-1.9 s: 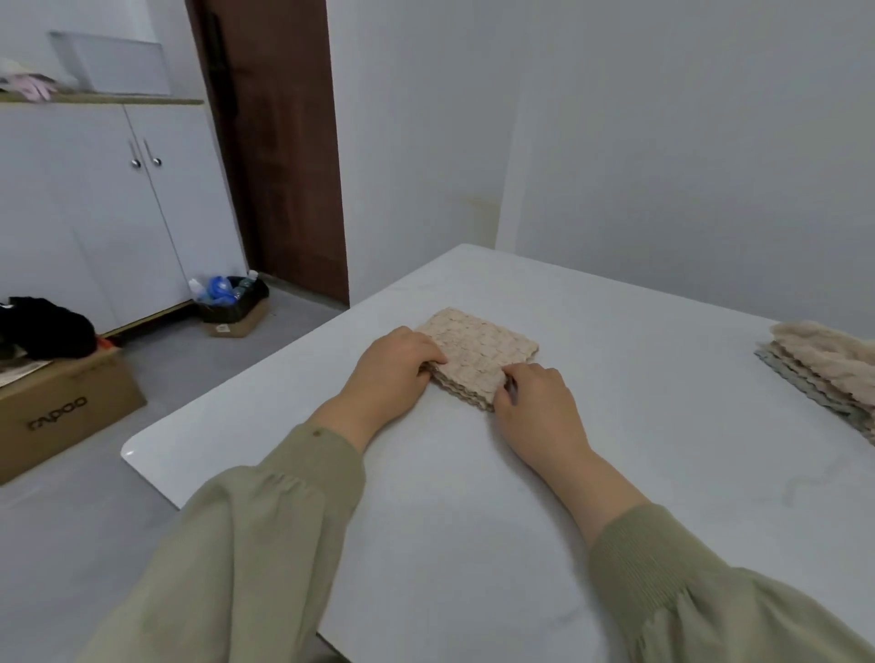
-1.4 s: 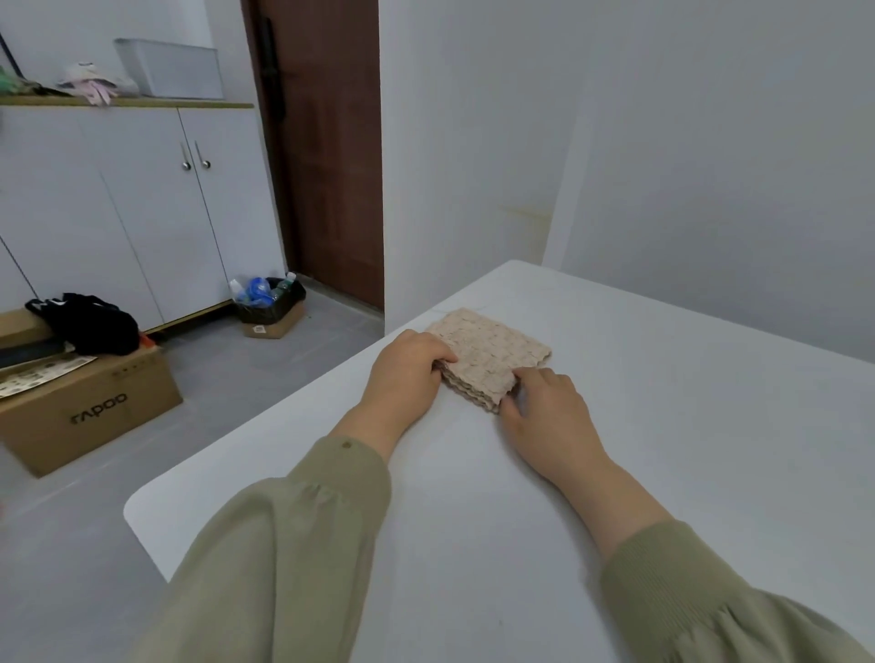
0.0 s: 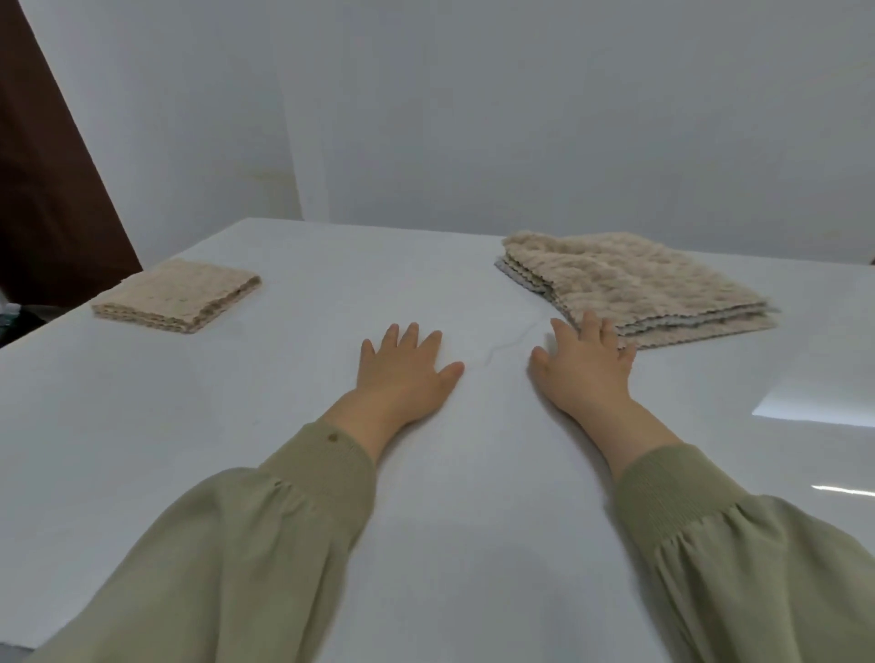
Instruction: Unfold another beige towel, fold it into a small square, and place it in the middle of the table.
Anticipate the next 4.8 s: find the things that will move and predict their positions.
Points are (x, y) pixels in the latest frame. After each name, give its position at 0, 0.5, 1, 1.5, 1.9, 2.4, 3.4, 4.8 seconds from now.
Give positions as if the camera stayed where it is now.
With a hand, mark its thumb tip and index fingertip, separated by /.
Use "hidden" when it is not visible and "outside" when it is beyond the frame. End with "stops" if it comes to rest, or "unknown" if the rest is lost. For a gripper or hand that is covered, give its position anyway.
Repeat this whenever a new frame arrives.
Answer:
beige textured towel: (629, 276) (629, 276) (580, 309) (516, 336) (502, 341) (469, 355) (405, 371) (433, 390)
left hand: (456, 358)/(435, 322) (455, 358)/(436, 327) (448, 354)/(422, 317) (388, 295)/(382, 284) (434, 301)/(424, 280) (449, 361)/(436, 335) (407, 332)/(411, 300) (388, 351)/(384, 320)
right hand: (541, 346)/(557, 315) (563, 343)/(587, 318) (532, 323)/(546, 272) (487, 356)/(480, 329) (494, 365)/(504, 338) (444, 415)/(452, 348) (448, 357)/(457, 343) (467, 348)/(477, 321)

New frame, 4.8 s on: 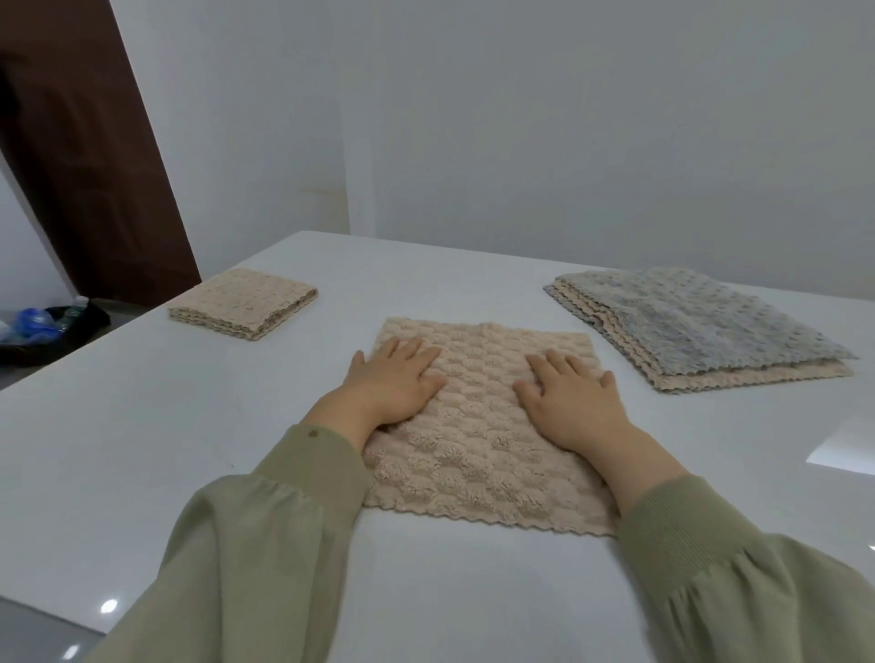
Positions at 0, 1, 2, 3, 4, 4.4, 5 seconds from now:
beige textured towel: (483, 414) (484, 410) (490, 412) (496, 410) (489, 401) (478, 379) (504, 387)
left hand: (441, 371)/(437, 340) (441, 388)/(437, 360) (404, 322)/(398, 320) (396, 307)/(406, 319) (393, 336)/(406, 332) (392, 326)/(405, 317) (381, 372)/(398, 363)
right hand: (521, 374)/(530, 348) (530, 400)/(549, 366) (562, 345)/(567, 316) (609, 328)/(602, 319) (588, 359)/(586, 367) (565, 359)/(562, 352) (623, 405)/(609, 400)

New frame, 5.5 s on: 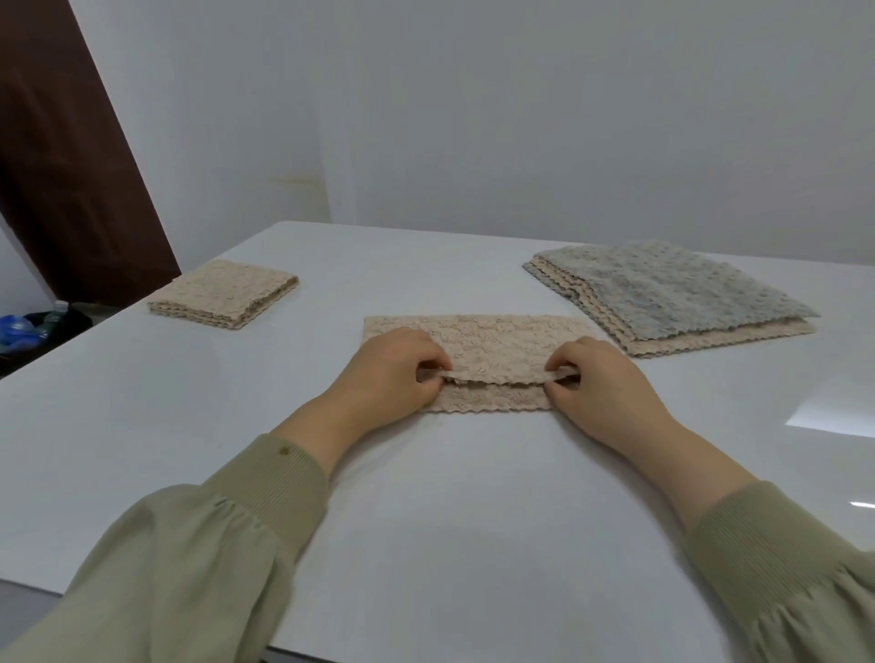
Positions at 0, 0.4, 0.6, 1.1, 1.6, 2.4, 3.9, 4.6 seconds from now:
beige textured towel: (489, 360) (488, 363) (490, 365) (486, 368) (501, 368) (495, 370) (475, 372) (487, 372)
left hand: (439, 374)/(449, 363) (426, 382)/(434, 383) (426, 381)/(431, 382) (423, 404)/(433, 407) (429, 339)/(433, 350) (435, 379)/(416, 332) (407, 344)/(409, 316) (392, 422)/(392, 406)
right hand: (551, 381)/(548, 371) (564, 392)/(551, 393) (573, 395)/(561, 394) (571, 401)/(553, 408) (623, 331)/(624, 366) (613, 388)/(635, 405) (513, 336)/(509, 341) (454, 354)/(458, 332)

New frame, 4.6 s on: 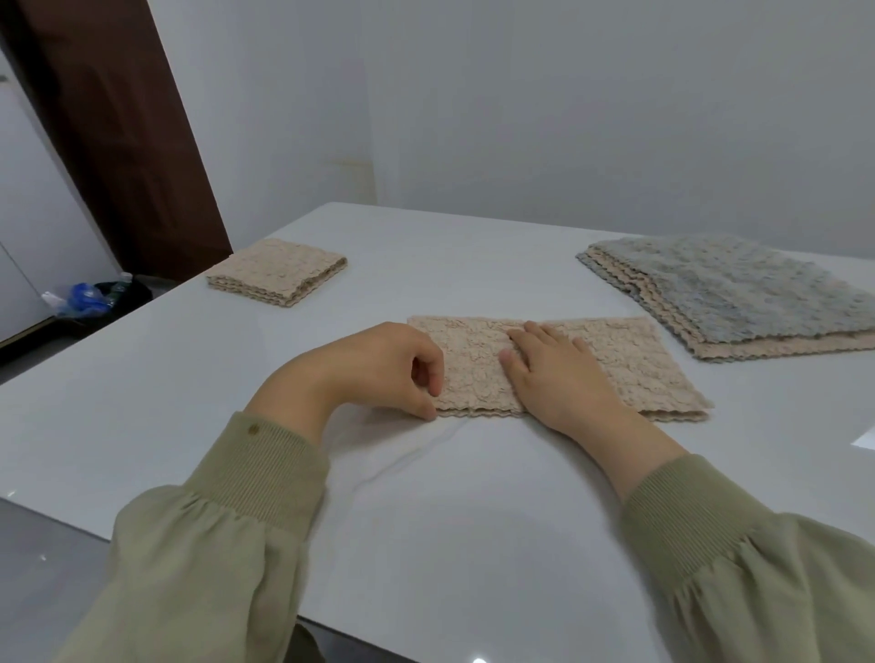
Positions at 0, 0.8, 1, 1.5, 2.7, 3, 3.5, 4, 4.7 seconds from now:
beige textured towel: (540, 366) (541, 367) (542, 367) (542, 376) (534, 377) (533, 372) (548, 433) (529, 441) (530, 445)
left hand: (439, 410)/(440, 394) (420, 402)/(430, 407) (442, 388)/(430, 405) (479, 364)/(471, 327) (577, 388)/(555, 336) (556, 361)/(542, 328) (499, 370)/(486, 393) (494, 326)/(493, 288) (523, 356)/(499, 299)
right hand: (504, 345)/(508, 323) (504, 348)/(508, 327) (504, 349)/(508, 324) (494, 349)/(498, 318) (602, 343)/(620, 345) (618, 338)/(621, 325) (598, 297)/(578, 269) (579, 303)/(589, 262) (595, 341)/(595, 327)

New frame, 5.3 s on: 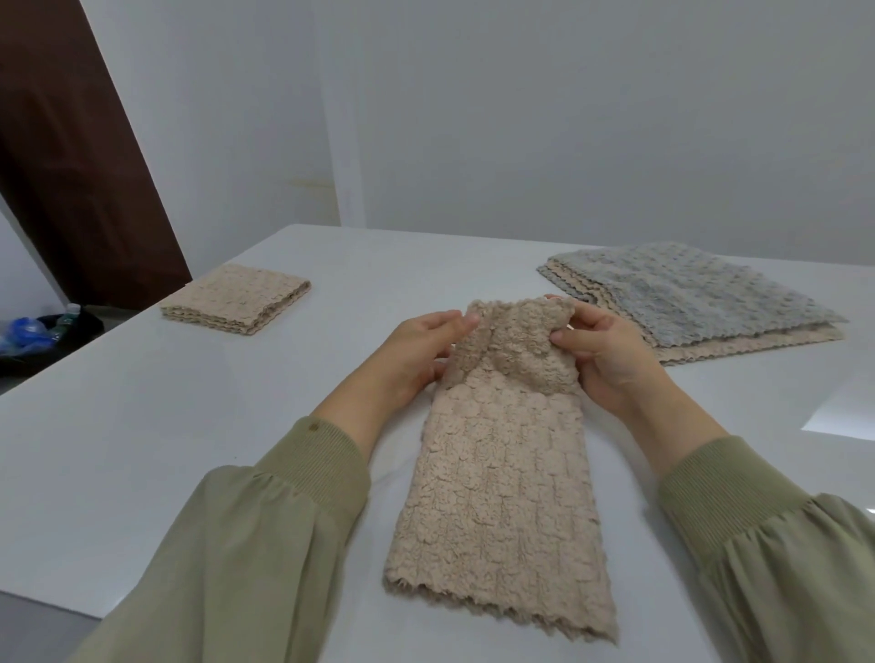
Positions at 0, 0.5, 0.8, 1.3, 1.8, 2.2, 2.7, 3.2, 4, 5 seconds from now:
beige textured towel: (503, 451) (497, 442) (491, 368) (497, 374) (495, 382) (493, 382) (499, 385) (496, 384) stops
left hand: (478, 316)/(468, 321) (443, 312)/(433, 318) (430, 287)/(447, 286) (443, 347)/(439, 339) (437, 383)/(441, 361) (435, 388)/(438, 364) (481, 347)/(488, 322) (490, 385)/(499, 346) (474, 424)/(475, 405) (443, 427)/(453, 427)
right hand: (548, 345)/(539, 308) (547, 317)/(549, 318) (563, 308)/(551, 284) (559, 353)/(567, 346) (559, 395)/(557, 385) (557, 397)/(552, 392) (553, 400)/(543, 396) (539, 417)/(540, 410) (526, 433)/(529, 419) (523, 351)/(518, 365)

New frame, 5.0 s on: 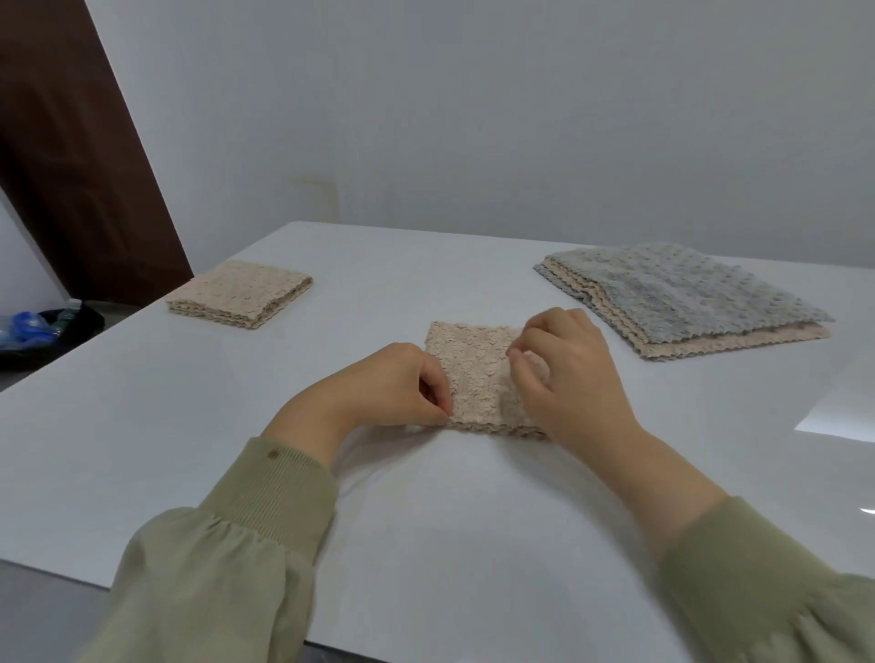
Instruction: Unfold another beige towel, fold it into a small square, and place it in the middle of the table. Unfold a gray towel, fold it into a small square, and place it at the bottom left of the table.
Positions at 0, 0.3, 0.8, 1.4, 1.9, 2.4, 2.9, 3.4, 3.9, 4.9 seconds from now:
beige textured towel: (485, 376) (474, 376) (472, 376) (471, 377) (483, 381) (491, 380) (475, 312) (479, 258) (485, 246) (496, 254)
left hand: (441, 417)/(450, 417) (447, 382)/(447, 391) (446, 314)/(435, 309) (433, 327)/(434, 322) (462, 363)/(467, 334) (446, 417)/(451, 379) (434, 334)/(434, 311) (448, 278)/(449, 263) (457, 273)/(457, 253) (486, 356)/(478, 332)
right hand: (518, 344)/(513, 358) (473, 353)/(479, 330) (469, 354)/(478, 327) (473, 356)/(487, 327) (499, 363)/(504, 332) (522, 437)/(524, 374) (506, 342)/(505, 324) (504, 288)/(507, 274) (513, 279)/(520, 269) (600, 341)/(614, 327)

